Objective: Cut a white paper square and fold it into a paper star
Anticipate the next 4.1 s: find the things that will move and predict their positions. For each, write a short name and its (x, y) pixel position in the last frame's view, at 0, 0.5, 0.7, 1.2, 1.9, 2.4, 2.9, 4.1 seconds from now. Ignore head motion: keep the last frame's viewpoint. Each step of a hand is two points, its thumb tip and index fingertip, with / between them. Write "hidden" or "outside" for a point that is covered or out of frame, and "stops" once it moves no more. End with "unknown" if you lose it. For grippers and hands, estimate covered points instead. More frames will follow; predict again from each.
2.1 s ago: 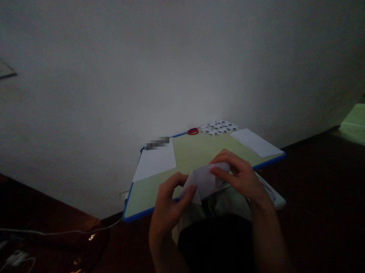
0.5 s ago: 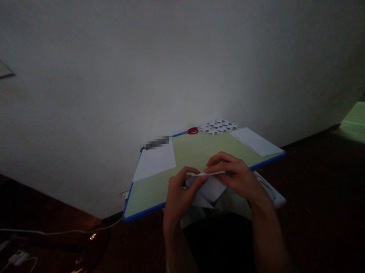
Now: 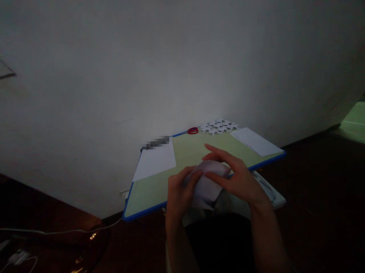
folded white paper: (208, 185) (184, 163) (185, 162) (192, 161) (186, 168) (186, 169) (187, 172) (188, 174)
left hand: (201, 171)/(202, 173) (175, 161)/(168, 164) (177, 164)/(167, 162) (186, 166)/(181, 162) (190, 167)/(180, 162) (189, 165)/(177, 155) (173, 164)/(178, 157) (180, 166)/(181, 157)
right hand: (206, 173)/(204, 146) (195, 189)/(201, 144) (193, 174)/(195, 147) (193, 169)/(191, 163) (193, 170)/(190, 159) (194, 169)/(189, 161) stops

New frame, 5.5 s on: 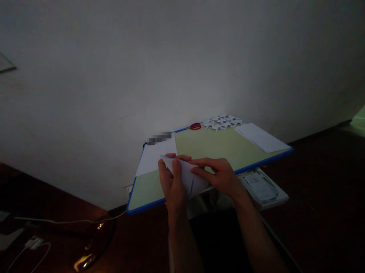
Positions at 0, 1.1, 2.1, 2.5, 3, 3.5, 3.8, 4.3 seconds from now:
folded white paper: (188, 175) (187, 180) (185, 183) (188, 177) (186, 177) (187, 175) (189, 174) (195, 163)
left hand: (176, 159)/(174, 158) (159, 161)/(168, 162) (157, 165)/(167, 168) (166, 161)/(174, 169) (162, 162)/(169, 169) (162, 160)/(171, 173) (167, 158)/(174, 170) (185, 159)/(187, 173)
right hand: (192, 171)/(187, 163) (190, 173)/(183, 168) (188, 174)/(181, 170) (193, 168)/(187, 164) (189, 166)/(185, 161) (189, 164)/(186, 166) (190, 162)/(187, 165) (204, 152)/(202, 153)

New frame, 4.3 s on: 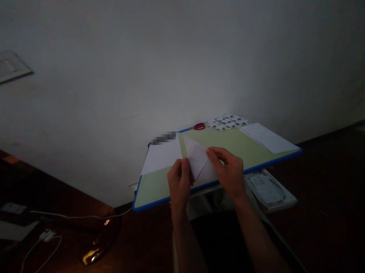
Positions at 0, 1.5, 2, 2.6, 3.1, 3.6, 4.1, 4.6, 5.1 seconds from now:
folded white paper: (198, 163) (208, 152) (204, 153) (197, 159) (196, 162) (200, 179) (198, 182) stops
left hand: (188, 158)/(190, 173) (199, 159)/(200, 173) (196, 156)/(198, 168) (188, 154)/(191, 171) (187, 155)/(189, 164) (173, 160)/(181, 160) (169, 160)/(175, 162) (168, 161)/(173, 162) (169, 160)/(171, 162)
right hand: (208, 152)/(205, 152) (220, 145)/(219, 145) (213, 147)/(212, 147) (206, 152)/(203, 151) (204, 154)/(202, 153) (202, 164)/(200, 165) (199, 168)/(196, 169) stops

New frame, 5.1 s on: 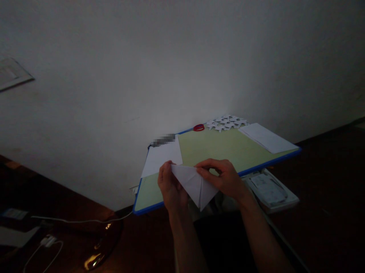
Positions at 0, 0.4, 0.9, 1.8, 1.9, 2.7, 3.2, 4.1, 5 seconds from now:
folded white paper: (196, 183) (194, 182) (192, 182) (188, 181) (188, 180) (195, 184) (196, 187) (195, 183) (195, 175)
left hand: (169, 163)/(171, 164) (168, 162)/(168, 163) (163, 164)/(168, 166) (161, 163)/(165, 168) (159, 164)/(165, 166) (166, 168)/(170, 169) (162, 172)/(167, 174) (166, 165)/(169, 170) (164, 163)/(170, 165)
right hand: (198, 170)/(194, 171) (196, 170)/(191, 170) (193, 171)/(189, 171) (190, 170)/(186, 170) (190, 169)/(186, 170) (196, 171)/(192, 171) (197, 172)/(193, 173) (197, 171)/(192, 171) (200, 166)/(195, 166)

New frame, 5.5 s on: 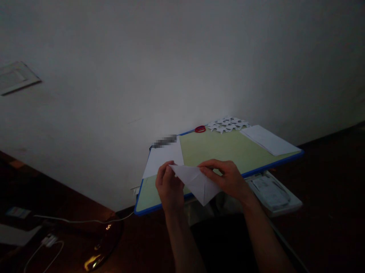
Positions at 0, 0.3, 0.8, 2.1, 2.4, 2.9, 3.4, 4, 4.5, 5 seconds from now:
folded white paper: (198, 181) (199, 185) (199, 186) (194, 187) (193, 187) (194, 189) stops
left hand: (172, 166)/(173, 165) (170, 169)/(173, 168) (171, 169)/(173, 170) (167, 168)/(169, 169) (166, 168)/(168, 169) (166, 169)/(168, 170) (165, 171)/(169, 174) (166, 168)/(168, 174) (166, 167)/(168, 171) (163, 171)/(166, 171)
right hand: (201, 169)/(197, 170) (201, 171)/(198, 173) (200, 173)/(196, 172) (197, 174)/(192, 174) stops

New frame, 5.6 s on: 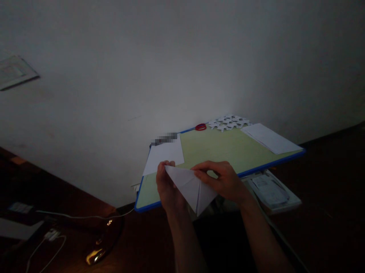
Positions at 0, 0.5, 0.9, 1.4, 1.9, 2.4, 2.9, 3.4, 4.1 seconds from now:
folded white paper: (193, 187) (192, 182) (192, 182) (194, 179) (192, 181) (190, 181) (190, 180) (191, 180) (193, 170)
left hand: (166, 164)/(168, 168) (166, 163)/(165, 164) (163, 164)/(165, 164) (167, 162)/(170, 160) (166, 163)/(167, 162) (165, 163)/(166, 164) (163, 163)/(164, 164) (163, 163)/(169, 163) (176, 159)/(182, 175)
right hand: (196, 174)/(190, 173) (196, 172)/(190, 171) (196, 172)/(190, 170) (199, 169)/(193, 168) (196, 171)/(191, 170) (196, 171)/(190, 170) (194, 170)/(189, 168) (193, 170)/(189, 168) (198, 163)/(195, 162)

